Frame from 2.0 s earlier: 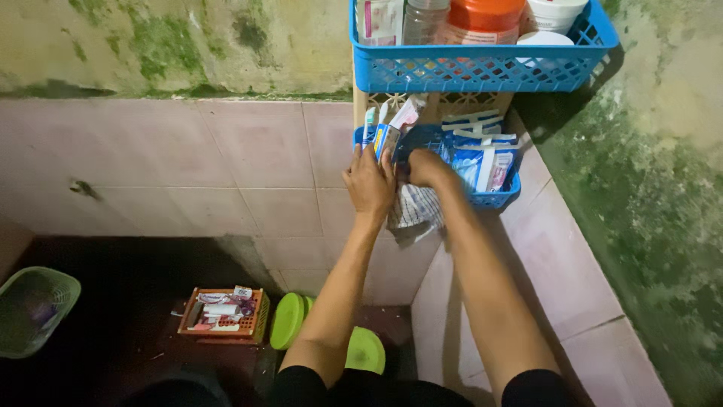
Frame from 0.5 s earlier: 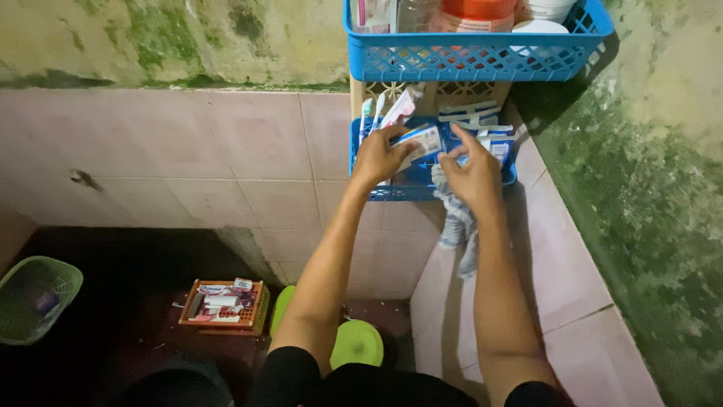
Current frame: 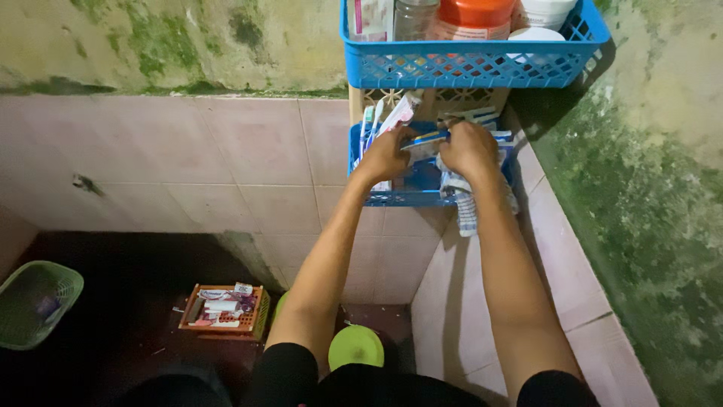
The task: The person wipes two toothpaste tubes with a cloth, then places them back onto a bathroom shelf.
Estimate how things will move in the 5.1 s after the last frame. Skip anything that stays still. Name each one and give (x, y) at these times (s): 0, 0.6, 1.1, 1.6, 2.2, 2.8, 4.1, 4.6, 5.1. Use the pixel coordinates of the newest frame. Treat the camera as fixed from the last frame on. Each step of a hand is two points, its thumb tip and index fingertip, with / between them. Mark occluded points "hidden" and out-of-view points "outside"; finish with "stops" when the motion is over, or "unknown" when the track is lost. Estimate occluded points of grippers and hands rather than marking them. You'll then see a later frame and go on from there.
blue and white soap box: (425, 146) (418, 149) (413, 148) (413, 150) (410, 152) (421, 154) stops
red and white soap box: hidden hidden hidden hidden hidden (385, 163) (381, 223) (377, 230) (403, 260)
grey striped cloth: (463, 197) (503, 183) (491, 186) (495, 185) (495, 192) (429, 224) (398, 216) (414, 241) (417, 285)
left hand: (403, 156)/(415, 135) (401, 153)/(412, 128) (402, 155)/(405, 140) (402, 156)/(402, 151) (387, 144)/(383, 148) (374, 162)/(368, 160) (385, 222)/(386, 215) (376, 237)/(385, 220) (413, 259)/(398, 235)
right hand: (444, 147)/(452, 137) (438, 137)/(436, 136) (427, 144)/(427, 147) (429, 144)/(429, 143) (420, 144)/(433, 145) (398, 171)/(396, 165) (405, 235)/(398, 218) (392, 275)/(388, 246) (429, 266)/(423, 247)

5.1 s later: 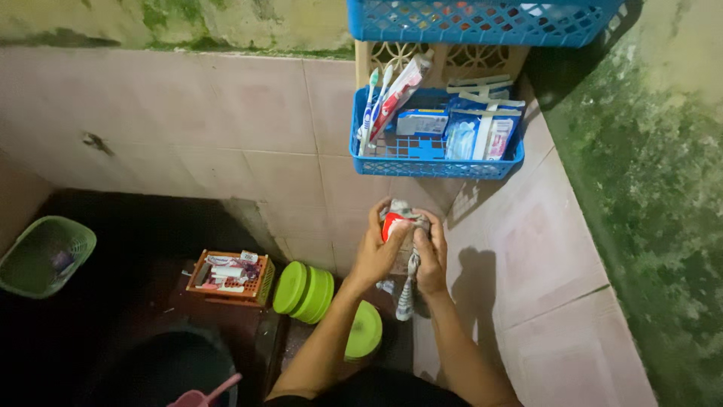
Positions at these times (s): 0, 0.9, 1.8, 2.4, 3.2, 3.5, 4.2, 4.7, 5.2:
red and white soap box: (394, 226) (376, 219) (419, 236) (408, 222) (385, 206) (387, 219) (419, 228) (432, 228) (425, 224)
grey striped cloth: (407, 251) (388, 265) (432, 250) (422, 248) (411, 226) (408, 241) (414, 296) (397, 257) (425, 261)
left hand: (404, 225)/(392, 202) (380, 214)/(383, 211) (422, 253)/(416, 230) (407, 234)/(393, 205) (360, 211)/(391, 206) (389, 221)/(399, 212) (416, 245)/(393, 206) (371, 217)/(389, 226) (418, 236)/(413, 220)
right hand: (420, 233)/(416, 215) (403, 241)/(404, 220) (449, 227)/(447, 222) (420, 236)/(436, 200) (392, 245)/(393, 212) (404, 233)/(412, 199) (429, 225)/(422, 217) (448, 223)/(439, 213) (464, 238)/(447, 207)

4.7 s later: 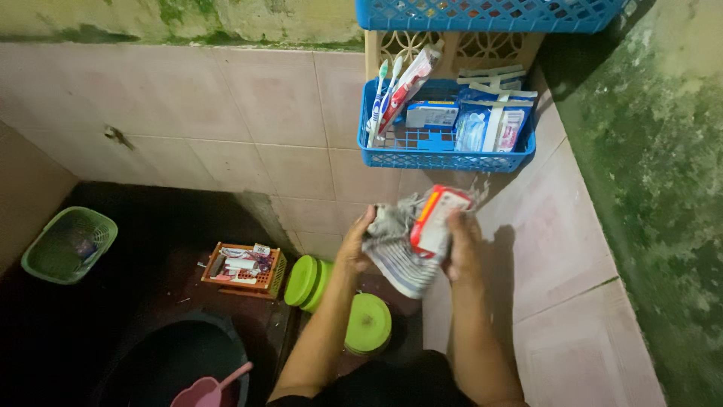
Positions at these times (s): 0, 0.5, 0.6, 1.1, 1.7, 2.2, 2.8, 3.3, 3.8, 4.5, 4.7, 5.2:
red and white soap box: (438, 220) (431, 216) (423, 218) (425, 215) (406, 212) (413, 217) (393, 219) (403, 231) (404, 227) (396, 225) (379, 213) (404, 217)
grey striped cloth: (402, 249) (430, 253) (427, 256) (419, 264) (410, 251) (411, 268) (401, 266) (409, 280) (405, 281) (401, 275) (392, 258) (406, 269)
left hand: (376, 209)/(395, 218) (424, 228)/(419, 212) (430, 233)/(405, 198) (437, 227)/(396, 178) (420, 218)/(400, 187) (424, 234)/(397, 195) (389, 219)/(367, 190) (403, 232)/(398, 205) (397, 224)/(405, 214) (392, 220)/(406, 218) (369, 207)/(385, 209) (410, 220)/(408, 210)
right hand: (455, 215)/(446, 205) (470, 230)/(454, 199) (455, 224)/(428, 214) (458, 223)/(450, 205) (438, 222)/(419, 213) (417, 229)/(428, 209) (406, 236)/(421, 209) (405, 245)/(411, 211) (405, 239)/(446, 193) (423, 230)/(435, 219) (414, 234)/(407, 217) (422, 223)/(415, 228)

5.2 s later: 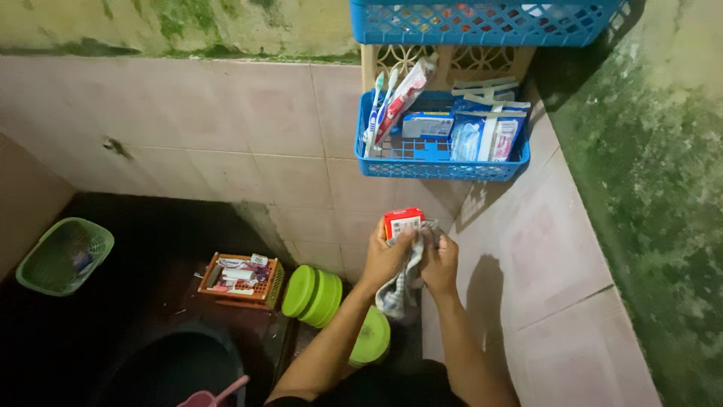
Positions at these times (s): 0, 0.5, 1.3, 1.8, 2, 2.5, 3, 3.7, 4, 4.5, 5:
red and white soap box: (403, 225) (411, 226) (406, 231) (389, 230) (379, 226) (402, 242) (406, 227) (458, 218) (432, 219) (414, 222) (398, 209)
grey striped cloth: (406, 277) (407, 279) (400, 294) (393, 297) (386, 296) (428, 282) (413, 287) (427, 276) (402, 247) (412, 252) (396, 238)
left hand: (409, 228)/(408, 219) (417, 232)/(414, 204) (410, 229)/(409, 210) (387, 225)/(395, 216) (371, 219)/(382, 211) (394, 240)/(383, 202) (395, 228)/(391, 224) (411, 287)/(416, 271) (378, 227)/(396, 227) (413, 240)/(416, 229) (383, 219)/(396, 220)
right hand: (421, 231)/(415, 236) (425, 228)/(426, 226) (427, 227)/(412, 227) (401, 241)/(398, 237) (400, 237)/(393, 234) (420, 235)/(420, 229) (447, 239)/(425, 227) (471, 228)/(457, 221) (442, 222)/(435, 221) (421, 230)/(420, 228) (402, 237)/(413, 217)

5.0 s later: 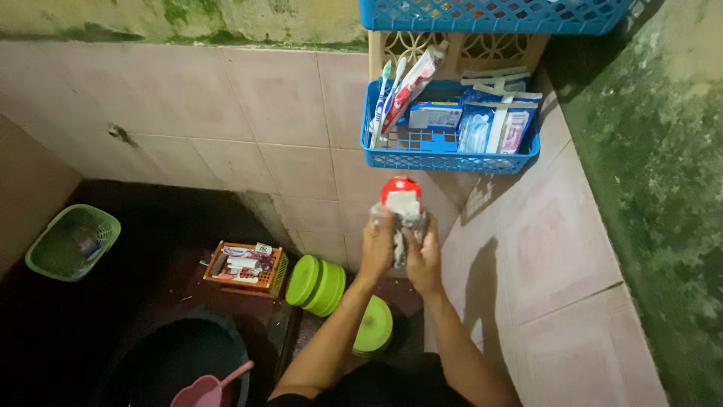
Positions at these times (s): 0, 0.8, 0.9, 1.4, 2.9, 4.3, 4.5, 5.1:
red and white soap box: (401, 201) (424, 192) (432, 197) (417, 199) (436, 212) (413, 231) stops
grey striped cloth: (399, 231) (420, 226) (438, 223) (423, 231) (442, 244) (427, 273) (431, 264) (423, 278)
left hand: (386, 211)/(398, 212) (410, 211)/(411, 206) (419, 225)/(407, 192) (408, 218)/(407, 198) (417, 243)/(419, 248) (399, 229)/(399, 207) (389, 219)/(391, 200) (388, 216)/(399, 209)
right hand: (405, 230)/(416, 209) (425, 224)/(436, 201) (438, 219)/(439, 208) (429, 225)/(435, 202) (457, 218)/(449, 213) (441, 222)/(439, 217) (471, 219)/(463, 210) (460, 222)/(439, 220)

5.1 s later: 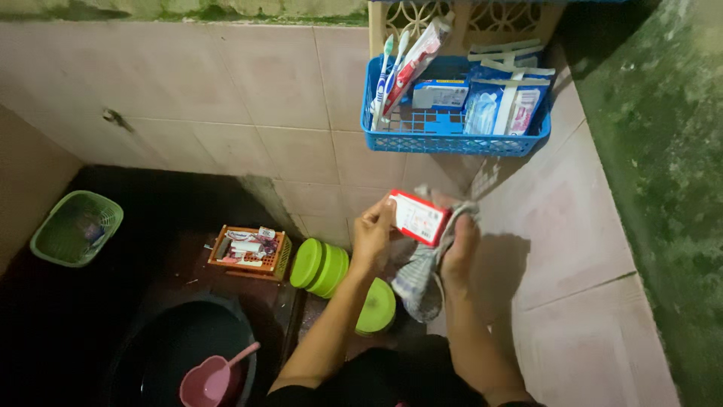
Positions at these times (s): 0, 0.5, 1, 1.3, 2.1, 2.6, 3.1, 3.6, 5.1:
red and white soap box: (417, 217) (430, 197) (439, 191) (418, 177) (451, 202) (438, 195) (382, 124) (395, 103) (389, 101)
grey striped cloth: (427, 266) (438, 243) (437, 217) (415, 217) (438, 246) (430, 260) (466, 150) (450, 189) (434, 167)
left hand: (391, 201)/(402, 194) (407, 206)/(407, 193) (418, 210)/(412, 189) (399, 198)/(390, 178) (433, 222)/(428, 202) (418, 207)/(414, 187) (364, 145)/(353, 127) (378, 123)/(371, 107) (371, 121)/(362, 106)
right hand: (467, 208)/(444, 205) (450, 205)/(463, 187) (436, 213)/(473, 193) (414, 215)/(426, 189) (443, 206)/(451, 194) (480, 203)/(462, 201) (486, 126)/(524, 117) (414, 128)/(435, 146) (410, 134)/(412, 116)

